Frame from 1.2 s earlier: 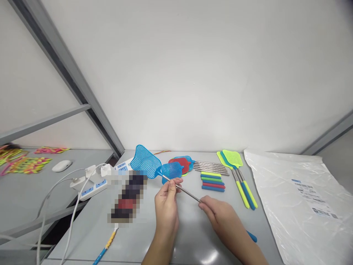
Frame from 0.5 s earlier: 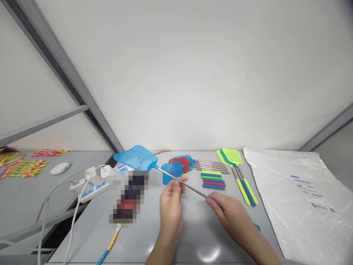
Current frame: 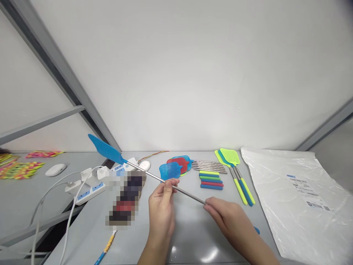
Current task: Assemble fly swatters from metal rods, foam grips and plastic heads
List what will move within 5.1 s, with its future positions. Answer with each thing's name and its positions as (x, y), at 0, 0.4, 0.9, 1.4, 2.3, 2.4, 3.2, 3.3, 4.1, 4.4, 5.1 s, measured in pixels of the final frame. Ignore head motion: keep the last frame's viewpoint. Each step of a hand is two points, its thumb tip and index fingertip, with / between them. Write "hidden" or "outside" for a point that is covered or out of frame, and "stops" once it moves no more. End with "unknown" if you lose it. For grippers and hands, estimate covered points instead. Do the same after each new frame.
blue telescopic fly swatter: (174, 187) (178, 182) (173, 182) (178, 170) (182, 175) (180, 175) (171, 175) (171, 175) (168, 168) (165, 165) (163, 165)
left hand: (168, 181)/(174, 182) (182, 185)/(190, 185) (185, 188)/(190, 187) (185, 173)/(191, 174) (201, 182)/(204, 181) (191, 178)/(195, 178) (194, 180)/(199, 181) (191, 179)/(196, 180) (204, 175)/(207, 176) (186, 167)/(189, 168) (165, 163)/(170, 163)
right hand: (207, 206)/(208, 213) (213, 204)/(212, 212) (213, 206)/(213, 212) (220, 193)/(221, 200) (227, 197)/(224, 196) (225, 196)/(221, 196) (240, 197)/(235, 196) (241, 197)/(236, 195) (250, 191)/(246, 190) (260, 192)/(259, 192) (273, 191)/(269, 187)

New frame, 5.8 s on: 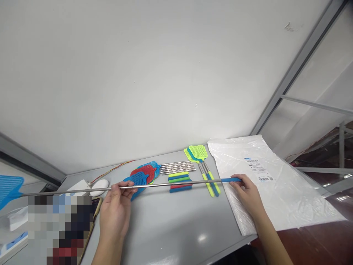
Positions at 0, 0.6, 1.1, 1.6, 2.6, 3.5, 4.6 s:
blue telescopic fly swatter: (116, 189) (119, 186) (121, 185) (126, 182) (123, 185) (119, 197) (111, 202)
left hand: (116, 184)/(126, 184) (122, 182)/(126, 183) (147, 182)/(150, 180) (183, 178)/(185, 177) (179, 183)/(180, 182) (193, 192)/(194, 190) (195, 195)/(196, 194)
right hand: (231, 181)/(232, 178) (232, 180)/(230, 177) (231, 182)/(230, 180) (229, 182)/(228, 180) (225, 185)/(222, 184) (206, 194)/(210, 190) (204, 196)/(201, 193)

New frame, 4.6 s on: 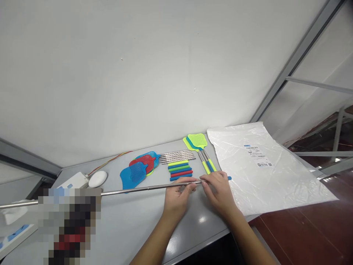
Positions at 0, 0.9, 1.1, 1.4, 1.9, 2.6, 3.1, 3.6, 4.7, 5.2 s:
blue telescopic fly swatter: (108, 194) (111, 168) (116, 167) (121, 166) (126, 164) (126, 167) (143, 170) (156, 176) (179, 180) (176, 181)
left hand: (195, 182)/(196, 181) (156, 172)/(166, 173) (160, 171)/(170, 173) (168, 171)/(177, 173) (175, 171)/(186, 175) (144, 174)/(156, 165) (165, 172)/(173, 175) (127, 177)/(146, 169) (166, 171)/(173, 170) (159, 173)/(167, 169)
right hand: (204, 183)/(201, 180) (200, 184)/(202, 183) (201, 183)/(203, 184) (201, 184)/(203, 184) (203, 183)/(204, 183) (199, 185)/(200, 185) (200, 185)/(201, 185) (198, 187)/(199, 187) (197, 188)/(198, 188) (196, 190)/(196, 188)

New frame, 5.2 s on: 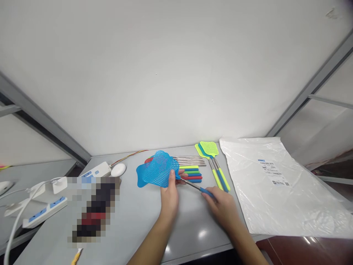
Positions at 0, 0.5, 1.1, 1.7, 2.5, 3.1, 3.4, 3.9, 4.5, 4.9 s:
blue telescopic fly swatter: (188, 183) (187, 183) (187, 182) (187, 182) (189, 180) (190, 179) (190, 179) (190, 177) (190, 178) (196, 177)
left hand: (173, 171)/(180, 170) (173, 170)/(178, 168) (183, 178)/(193, 179) (186, 180)/(194, 182) (187, 179)/(196, 178) (187, 180)/(196, 179) (188, 180)/(196, 182) (188, 179)/(197, 180) (186, 178)/(194, 184) (192, 176)/(201, 181)
right hand: (205, 194)/(205, 193) (202, 196)/(206, 203) (207, 195)/(205, 195) (209, 195)/(204, 190) (209, 195)/(205, 187) (209, 195)/(204, 187) (208, 195)/(204, 187) (208, 195)/(204, 187) (206, 199)/(203, 189) (211, 200)/(207, 190)

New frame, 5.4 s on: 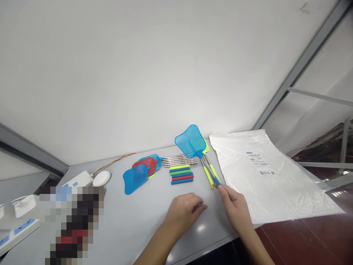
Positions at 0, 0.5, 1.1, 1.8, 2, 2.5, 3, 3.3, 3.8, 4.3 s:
blue telescopic fly swatter: (205, 163) (214, 164) (214, 170) (220, 165) (214, 168) (216, 167) (210, 168) (211, 168) (202, 173) (203, 172)
left hand: (205, 206)/(204, 210) (200, 208)/(202, 208) (204, 208)/(205, 211) (222, 204)/(220, 201) (219, 192)/(214, 188) (208, 181)/(201, 180) (227, 196)/(222, 176) (214, 184)/(210, 177) (190, 167)/(193, 171) (208, 175)/(205, 184)
right hand: (220, 188)/(214, 184) (223, 187)/(218, 184) (224, 189)/(218, 187) (228, 187)/(220, 185) (227, 188)/(218, 185) (227, 188)/(218, 185) (224, 189)/(215, 186) (224, 189)/(215, 186) (221, 196)/(213, 199) (218, 196)/(211, 194)

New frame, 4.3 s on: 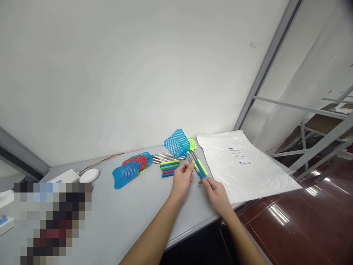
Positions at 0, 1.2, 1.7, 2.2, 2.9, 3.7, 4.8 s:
blue plastic swatter head: (126, 174) (126, 174) (132, 167) (129, 170) (126, 178) (127, 175) (146, 154)
left hand: (193, 162)/(192, 171) (167, 169)/(169, 169) (142, 160)/(143, 160) (142, 169)/(137, 158) (137, 175)/(131, 162) (136, 180)/(132, 162) (156, 161)/(149, 143)
right hand: (204, 181)/(198, 182) (201, 171)/(201, 166) (198, 164)/(200, 156) (185, 165)/(183, 162) (195, 154)/(200, 159) (186, 155)/(187, 157) (169, 147)/(170, 148)

